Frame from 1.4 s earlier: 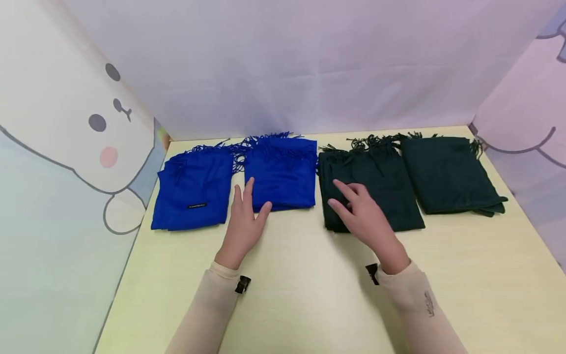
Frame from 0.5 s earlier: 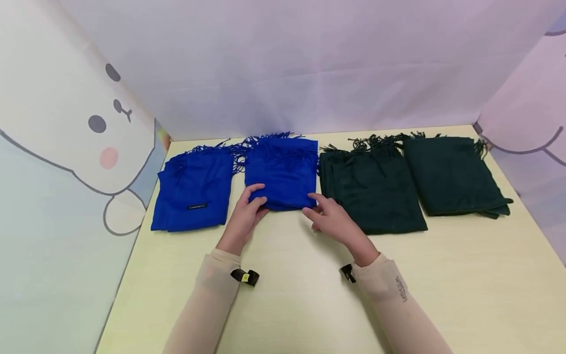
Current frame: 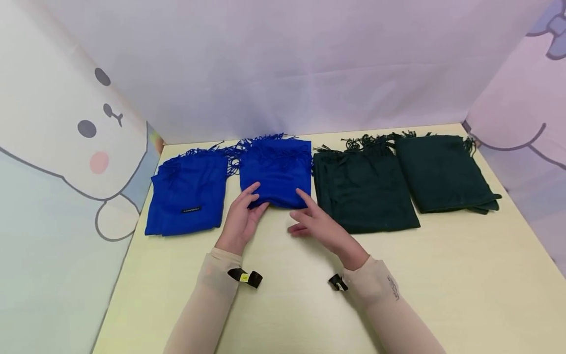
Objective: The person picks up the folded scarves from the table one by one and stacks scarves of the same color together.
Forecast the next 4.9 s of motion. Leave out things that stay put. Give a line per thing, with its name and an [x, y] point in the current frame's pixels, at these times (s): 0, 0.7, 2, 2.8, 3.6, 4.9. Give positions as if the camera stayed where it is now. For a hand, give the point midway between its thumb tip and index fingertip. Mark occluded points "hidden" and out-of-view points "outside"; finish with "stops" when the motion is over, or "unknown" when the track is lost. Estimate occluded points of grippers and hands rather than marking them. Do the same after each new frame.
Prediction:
plain blue fringed scarf: [276, 175] [276, 174] [277, 196] stops
left hand: [256, 188] [253, 187] [257, 226] [225, 216] [156, 229] [171, 212]
right hand: [295, 200] [301, 192] [307, 218] [314, 214] [241, 222] [205, 209]

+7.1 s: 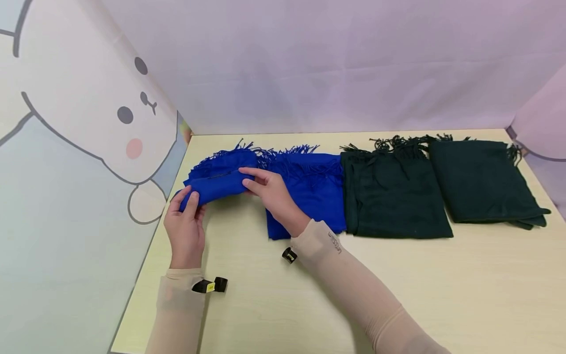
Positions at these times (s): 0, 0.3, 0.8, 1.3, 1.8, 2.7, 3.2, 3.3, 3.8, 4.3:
blue fringed scarf with black label: [219, 177] [214, 180] [205, 185] [205, 184] [223, 170] [270, 147] [291, 120] [289, 117] [289, 123] [295, 147]
left hand: [189, 189] [184, 185] [171, 182] [165, 178] [186, 161] [232, 131] [255, 104] [256, 102] [262, 108] [267, 137]
right hand: [239, 175] [238, 171] [234, 173] [235, 165] [254, 151] [304, 128] [327, 105] [328, 104] [327, 116] [328, 138]

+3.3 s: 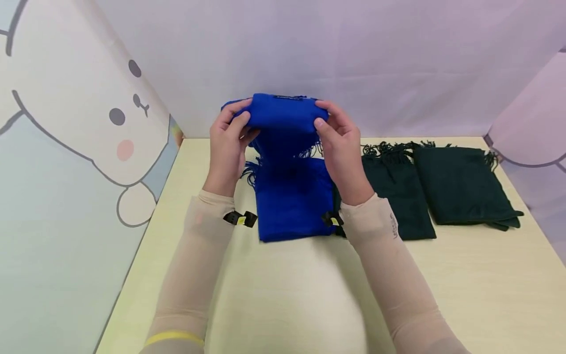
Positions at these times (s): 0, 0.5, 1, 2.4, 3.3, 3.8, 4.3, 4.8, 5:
blue fringed scarf with black label: [281, 121] [281, 127] [286, 150] [291, 192] stops
left hand: [249, 105] [255, 112] [259, 140] [262, 227] [272, 233] [338, 238] [353, 228] [351, 232] [351, 233]
right hand: [317, 109] [317, 120] [318, 142] [321, 216] [338, 219] [411, 217] [443, 230] [434, 222] [421, 219]

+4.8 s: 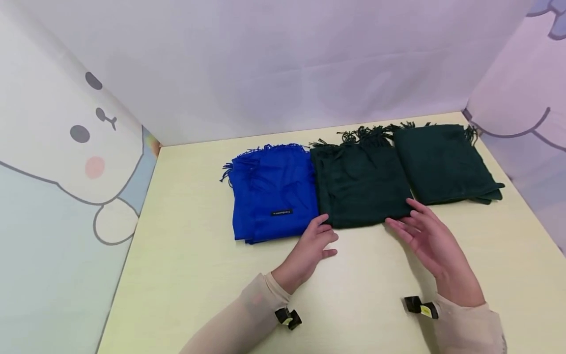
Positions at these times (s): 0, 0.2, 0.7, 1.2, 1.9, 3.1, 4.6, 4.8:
left hand: [334, 226] [334, 227] [344, 219] [347, 211] [343, 215] [351, 240] [430, 217] [429, 208]
right hand: [415, 207] [402, 206] [399, 196] [402, 190] [412, 207] [447, 212] unknown

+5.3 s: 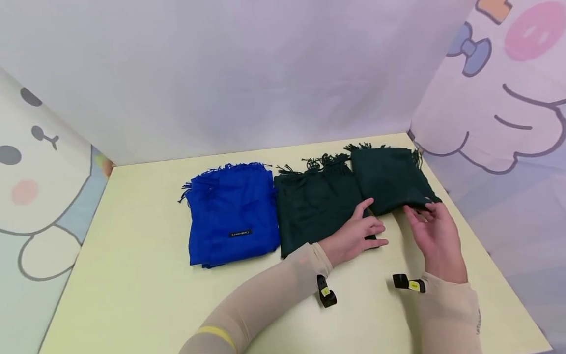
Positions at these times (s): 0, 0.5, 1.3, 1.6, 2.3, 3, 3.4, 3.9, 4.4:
dark green fringed scarf: [393, 179] [390, 180] [389, 181] [389, 181] [389, 185] [390, 189] [400, 189] [421, 192] [407, 183]
left hand: [381, 212] [387, 208] [390, 207] [390, 206] [392, 205] [388, 214] [393, 200] [390, 182] [371, 173]
right hand: [433, 199] [432, 204] [429, 205] [433, 201] [436, 207] [429, 200] [449, 191] [472, 189] [459, 178]

